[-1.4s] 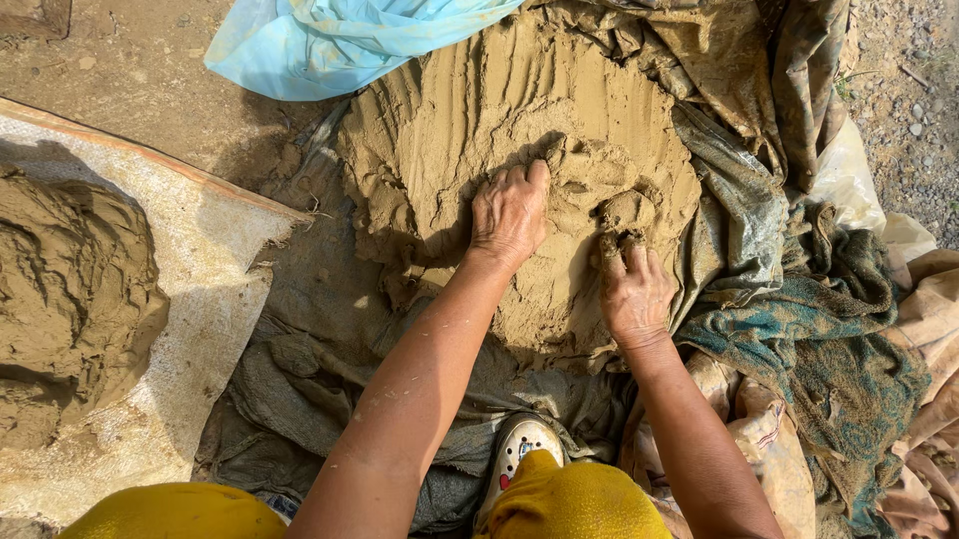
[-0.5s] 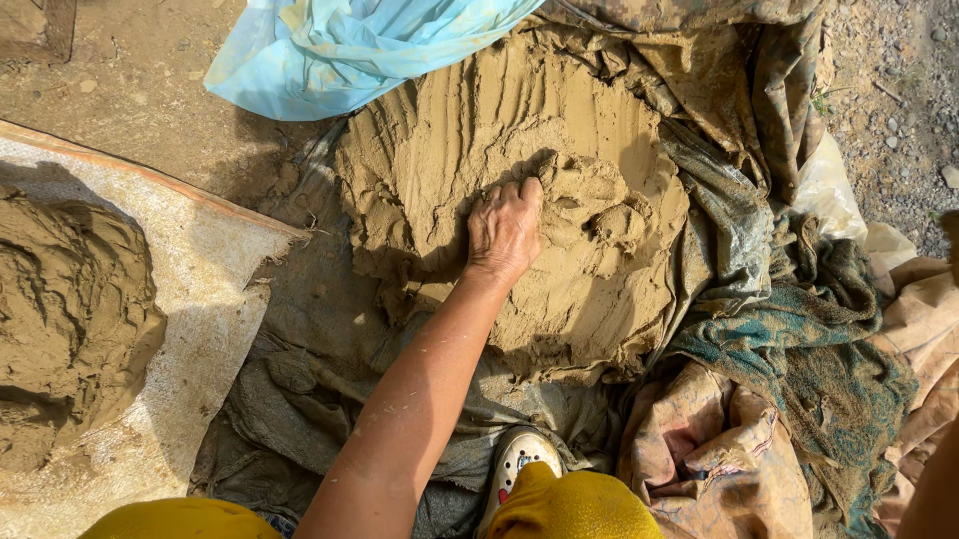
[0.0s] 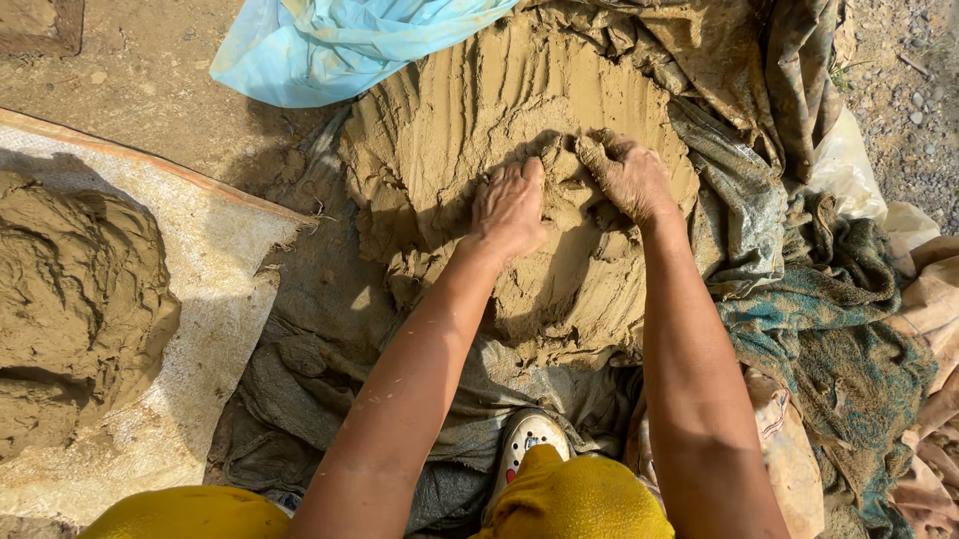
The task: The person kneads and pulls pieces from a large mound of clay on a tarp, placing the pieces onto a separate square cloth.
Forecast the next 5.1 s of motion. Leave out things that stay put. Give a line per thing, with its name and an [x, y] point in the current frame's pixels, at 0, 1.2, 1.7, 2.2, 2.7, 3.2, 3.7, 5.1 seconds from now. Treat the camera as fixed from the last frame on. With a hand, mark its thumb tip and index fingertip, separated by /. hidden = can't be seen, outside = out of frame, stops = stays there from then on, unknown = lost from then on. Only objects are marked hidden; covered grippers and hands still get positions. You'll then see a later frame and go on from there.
lump of wet brown clay: [572, 187] [603, 203] [607, 214] [588, 206] [581, 278] [693, 160] [600, 181] [621, 176]
left hand: [522, 224]/[532, 184] [563, 208]/[558, 171] [569, 196]/[589, 178] [555, 241]/[548, 160] [513, 284]/[539, 249] [711, 243]/[735, 237] [594, 210]/[559, 118] [553, 166]/[572, 147]
right hand: [582, 151]/[595, 139] [637, 232]/[654, 184] [620, 204]/[623, 184] [614, 210]/[626, 179] [600, 318]/[633, 308] [652, 270]/[666, 259] [656, 204]/[681, 150] [643, 188]/[647, 184]

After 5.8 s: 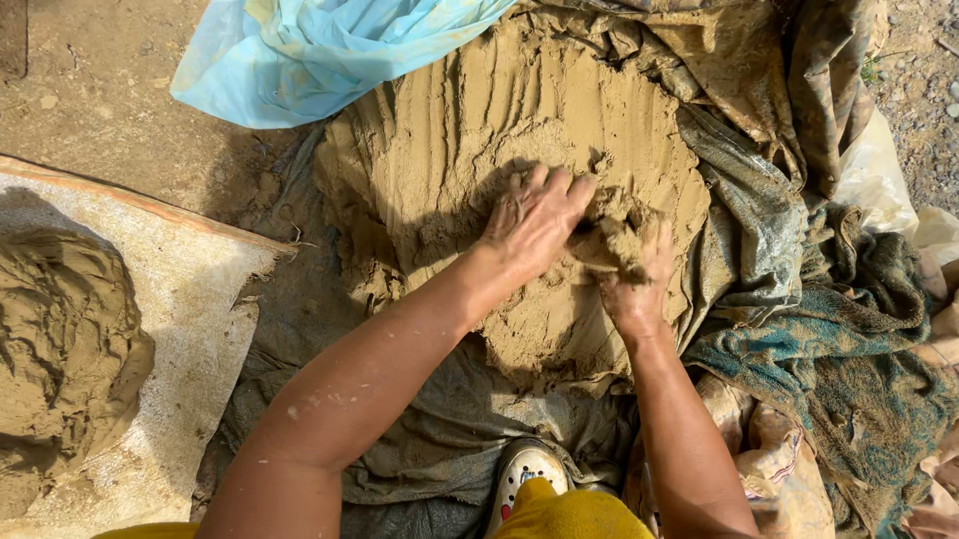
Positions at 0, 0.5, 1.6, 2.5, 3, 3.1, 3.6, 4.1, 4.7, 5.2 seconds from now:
lump of wet brown clay: [602, 232] [608, 249] [588, 276] [589, 279] [563, 325] [534, 356] outside outside outside hidden
left hand: [547, 213]/[582, 181] [550, 288]/[597, 179] [526, 280]/[597, 240] [537, 274]/[593, 228] [516, 352]/[560, 328] [483, 387]/[524, 358] outside outside unknown
right hand: [612, 254]/[639, 209] [604, 329]/[652, 245] [595, 308]/[634, 244] [606, 307]/[619, 249] [584, 364]/[607, 336] [582, 409]/[594, 397] outside [54, 293]/[0, 263] outside [305, 294]/[287, 260]

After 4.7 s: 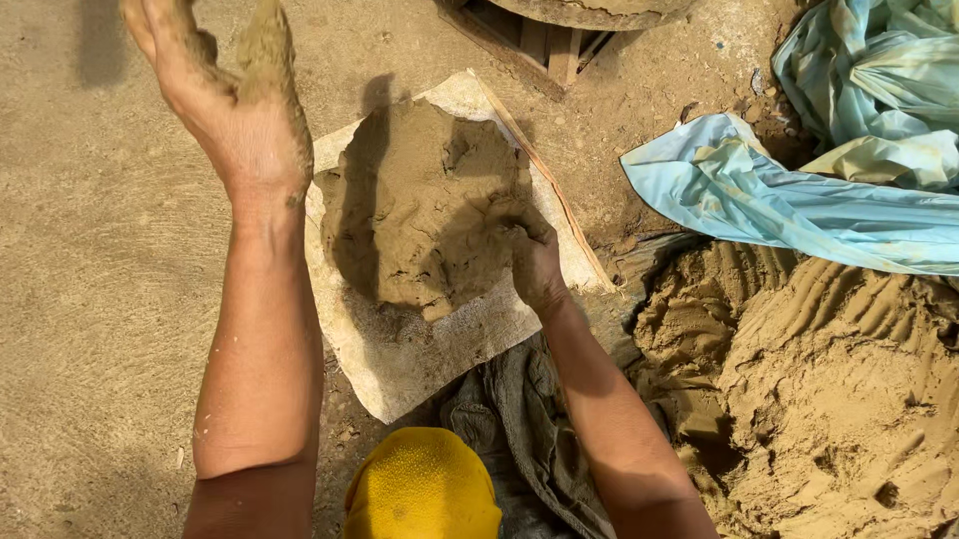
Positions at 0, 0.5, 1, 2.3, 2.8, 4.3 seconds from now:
rounded lump of wet brown clay: hidden hidden hidden [880, 296] [867, 387] [826, 408]
left hand: [270, 26]/outside [437, 181]/[441, 146] [596, 209]/[619, 135] [879, 278]/[860, 269] [855, 366]/[830, 353] [831, 340]/[859, 293]
right hand: [504, 245]/[489, 224] [775, 344]/[758, 316] [886, 458]/[884, 440] [928, 342]/[904, 347] [896, 395]/[883, 394] [870, 361]/[885, 311]

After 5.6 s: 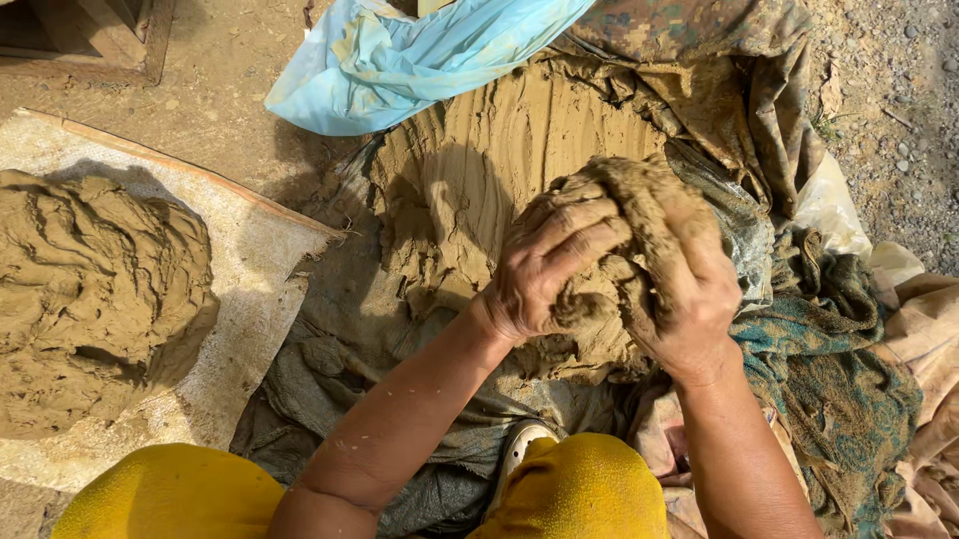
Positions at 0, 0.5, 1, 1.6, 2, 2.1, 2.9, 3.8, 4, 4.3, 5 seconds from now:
rounded lump of wet brown clay: [611, 247] [582, 246] [594, 228] [598, 222] [604, 229] [601, 226] [603, 239] [593, 228] [585, 310] [585, 243] [567, 209]
left hand: [604, 306]/[608, 239] [545, 270]/[551, 223] [539, 233]/[569, 183] [557, 241]/[568, 170] [568, 243]/[593, 187] [566, 209]/[583, 181] [564, 223]/[602, 195] [555, 243]/[562, 190] [538, 303]/[558, 265] [578, 205]/[652, 175] [497, 263]/[487, 226]
right hand: [622, 263]/[627, 239] [654, 267]/[682, 230] [637, 210]/[635, 208] [610, 266]/[644, 232] [613, 262]/[646, 201] [642, 215]/[633, 216] [622, 267]/[650, 198] [617, 234]/[648, 212] [605, 332]/[649, 304] [598, 310]/[615, 263] [513, 280]/[501, 250]

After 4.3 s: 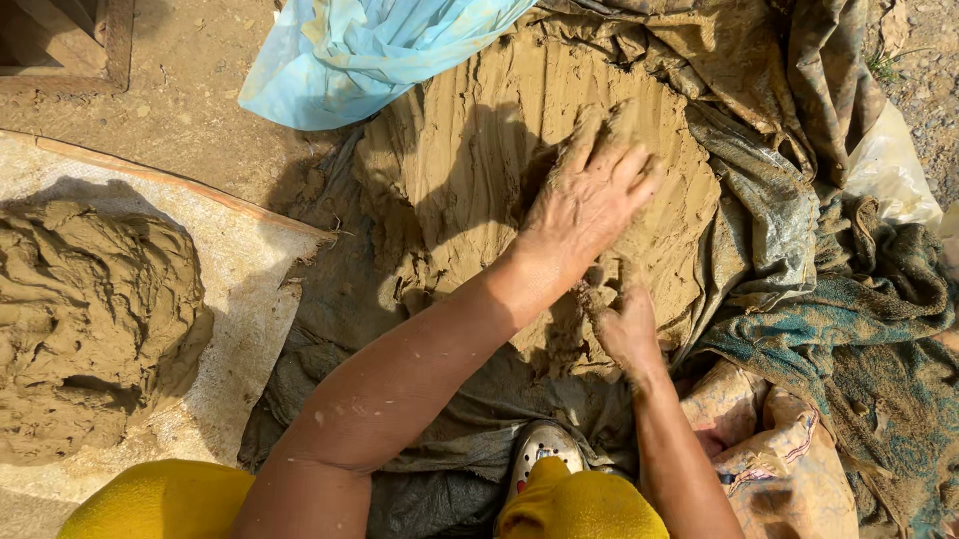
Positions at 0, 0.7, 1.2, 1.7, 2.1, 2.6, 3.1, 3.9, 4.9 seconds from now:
rounded lump of wet brown clay: [587, 232] [565, 192] stops
left hand: [572, 195]/[660, 153] [482, 268]/[470, 224] [504, 316]/[508, 295] [583, 331]/[588, 280] [536, 262]/[547, 211] [445, 245]/[419, 177] [451, 266]/[437, 186] [448, 269]/[432, 199] [458, 270]/[437, 195]
right hand: [606, 306]/[623, 253] [510, 276]/[495, 243] [549, 334]/[528, 319] [607, 335]/[608, 300] [591, 276]/[575, 239] [563, 374]/[546, 347] [559, 362]/[543, 343] [585, 360]/[576, 336] [588, 351]/[578, 325]

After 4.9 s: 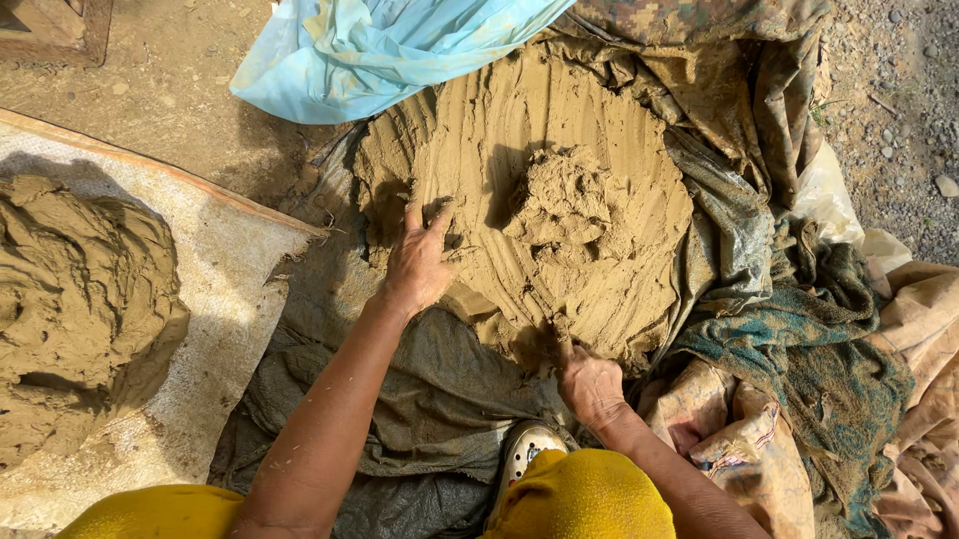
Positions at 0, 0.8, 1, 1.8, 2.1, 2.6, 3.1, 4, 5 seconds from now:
rounded lump of wet brown clay: [566, 202] [565, 210] [575, 174] [576, 174] [575, 172] [578, 173] [571, 200] [570, 192] [571, 201]
left hand: [464, 274]/[447, 202] [519, 235]/[552, 165] [520, 176]/[542, 132] [525, 177]/[540, 129] [519, 179]/[534, 126] [529, 184]/[542, 134] [545, 264]/[539, 180] [544, 232]/[525, 160] [520, 231]/[537, 147]
right hand: [577, 356]/[567, 332] [581, 258]/[618, 198] [621, 204]/[613, 193] [560, 276]/[569, 248] [575, 277]/[585, 241] [816, 299]/[802, 279] [579, 204]/[602, 163] [599, 249]/[623, 182] [586, 266]/[632, 195]

